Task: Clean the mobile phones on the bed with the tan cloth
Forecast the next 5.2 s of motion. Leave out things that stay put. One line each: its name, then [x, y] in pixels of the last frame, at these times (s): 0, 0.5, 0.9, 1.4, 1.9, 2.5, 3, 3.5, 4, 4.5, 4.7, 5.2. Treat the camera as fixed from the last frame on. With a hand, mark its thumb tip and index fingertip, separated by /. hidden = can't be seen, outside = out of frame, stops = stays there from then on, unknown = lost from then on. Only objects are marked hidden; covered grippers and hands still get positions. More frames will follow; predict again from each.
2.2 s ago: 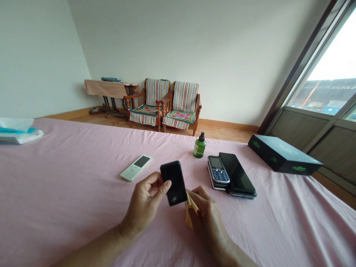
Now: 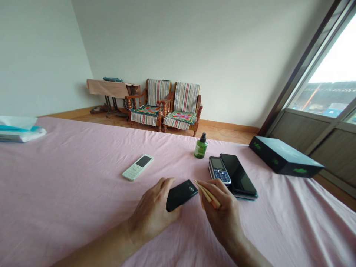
black keypad phone: [180, 195] [192, 207] [193, 208] stops
folded tan cloth: [207, 195] [202, 194] [198, 202] [197, 207] [198, 194] [197, 192] [195, 193] stops
left hand: [175, 204]/[178, 185] [189, 235]/[195, 222] [187, 226]/[192, 228] [188, 232]/[188, 232] [185, 241]/[191, 223] [187, 239]/[191, 223] [186, 238]/[191, 222] stops
right hand: [203, 193]/[196, 184] [206, 194]/[195, 184] [202, 205]/[197, 213] [198, 212]/[191, 217] [198, 194]/[190, 192] [198, 191]/[193, 194] [197, 193]/[191, 199] [199, 192]/[193, 198] [199, 193]/[192, 200] [195, 193]/[191, 202] [194, 193]/[191, 201] [195, 194]/[189, 199]

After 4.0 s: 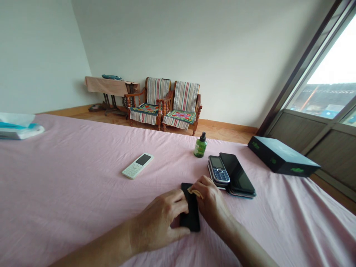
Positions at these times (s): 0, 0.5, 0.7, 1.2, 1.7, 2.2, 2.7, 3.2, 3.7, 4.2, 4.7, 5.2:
folded tan cloth: [195, 192] [195, 193] [195, 191] [194, 191] [193, 192] [195, 194] [197, 196] [193, 196] [193, 196] [190, 202] [188, 200] [194, 228]
left hand: [185, 234]/[191, 223] [186, 233]/[191, 222] [185, 232]/[191, 222] [185, 232]/[191, 221] [186, 232]/[191, 221] [185, 232]/[190, 222] [186, 231]/[191, 222] [188, 233]/[191, 222] [188, 231]/[191, 223] [189, 232]/[195, 221] [185, 232]/[188, 210] [189, 232]/[188, 180]
right hand: [198, 191]/[191, 198] [194, 191]/[191, 200] [194, 191]/[191, 199] [194, 192]/[189, 197] [193, 192]/[189, 199] [195, 192]/[189, 197] [196, 195]/[193, 204] [192, 196]/[190, 205] [192, 195]/[190, 204] [188, 198]/[186, 206] [185, 198]/[183, 204] [188, 220]/[185, 229]

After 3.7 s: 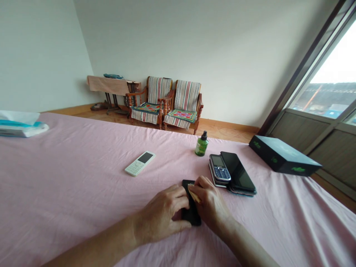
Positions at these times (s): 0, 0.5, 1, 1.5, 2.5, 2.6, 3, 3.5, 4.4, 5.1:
folded tan cloth: [194, 194] [191, 199] [189, 197] [194, 223] [193, 231] [193, 233] [196, 242] [200, 202] [206, 237] [204, 237]
left hand: [189, 227]/[192, 218] [190, 227]/[196, 217] [186, 228]/[189, 207] [190, 228]/[189, 177] [187, 236]/[191, 185] [186, 235]/[191, 186] [187, 235]/[192, 186] [189, 238]/[191, 186] [187, 241]/[192, 186] [184, 235]/[192, 188]
right hand: [193, 192]/[191, 201] [189, 195]/[187, 203] [186, 195]/[184, 200] [189, 216]/[186, 225] [186, 223]/[182, 230] [187, 224]/[184, 234] [193, 234]/[183, 237] [202, 203]/[193, 206] [203, 229]/[191, 226] [194, 229]/[190, 243]

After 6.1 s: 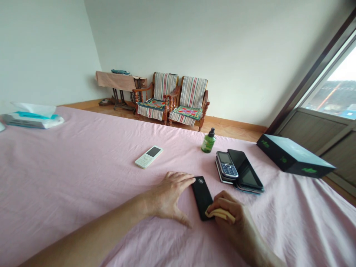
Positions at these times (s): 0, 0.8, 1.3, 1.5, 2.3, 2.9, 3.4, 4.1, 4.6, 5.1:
black keypad phone: [203, 197] [196, 201] [197, 203] [197, 203] [197, 202] stops
folded tan cloth: [220, 214] [212, 230] [203, 200] [198, 187] [196, 189] [196, 189] [197, 196] [195, 189] [194, 188] [202, 186]
left hand: [194, 231]/[198, 182] [194, 230]/[198, 185] [194, 230]/[199, 181] [193, 229]/[195, 170] [192, 227]/[195, 184] [192, 225]/[195, 183] [193, 226]/[195, 181] [195, 228]/[193, 180] stops
right hand: [216, 216]/[205, 218] [203, 223]/[194, 230] [200, 197]/[193, 203] [197, 184]/[191, 190] [200, 187]/[193, 192] [199, 186]/[193, 192] [197, 189]/[196, 199] [195, 185]/[191, 188] [197, 186]/[191, 188] [208, 187]/[199, 190]

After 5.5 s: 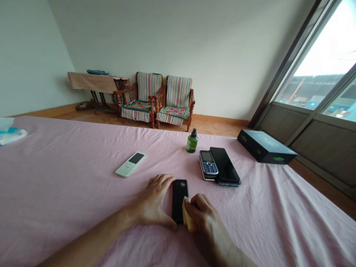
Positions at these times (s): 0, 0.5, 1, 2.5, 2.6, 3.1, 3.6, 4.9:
black keypad phone: [180, 201] [181, 202] [180, 200] [175, 192] [175, 193] [175, 193] [193, 162] [208, 162]
folded tan cloth: [188, 215] [189, 199] [180, 213] [203, 199] [207, 200] [210, 201] [210, 202] [207, 203]
left hand: [175, 227]/[178, 181] [177, 229]/[178, 185] [177, 230]/[179, 184] [173, 201]/[174, 176] [172, 201]/[172, 174] [172, 219]/[178, 171] [196, 178]/[195, 145] [136, 167]/[137, 155]
right hand: [194, 212]/[181, 205] [190, 198]/[179, 199] [175, 209]/[172, 218] [194, 194]/[192, 198] [197, 198]/[195, 200] [200, 197]/[198, 204] [200, 197]/[197, 204] [198, 199]/[194, 207]

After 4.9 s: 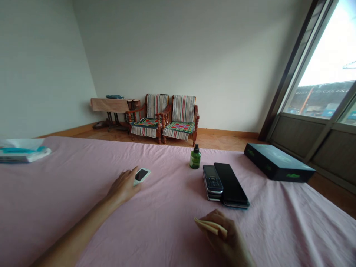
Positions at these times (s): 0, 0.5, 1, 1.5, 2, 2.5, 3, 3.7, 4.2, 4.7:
folded tan cloth: [211, 227] [212, 227] [213, 225] [214, 225] [216, 221] [196, 210] [201, 242] [196, 212] [189, 208] [195, 207]
white keypad phone: [139, 178] [163, 200] [187, 231] [188, 231] [187, 235] [187, 235] [187, 236] [188, 232] [189, 231] [192, 230]
left hand: [140, 184]/[142, 171] [162, 208]/[167, 184] [185, 250]/[183, 192] outside/[185, 193] outside/[183, 194] outside/[187, 206] outside/[185, 208] outside/[187, 208] outside/[195, 235] outside/[193, 239]
right hand: [200, 222]/[197, 232] [200, 221]/[199, 231] [203, 221]/[199, 223] [204, 223]/[199, 223] [208, 217]/[201, 213] [197, 207]/[188, 211] [197, 234]/[193, 246] [200, 212]/[189, 213] [192, 207]/[187, 216] [197, 207]/[192, 215]

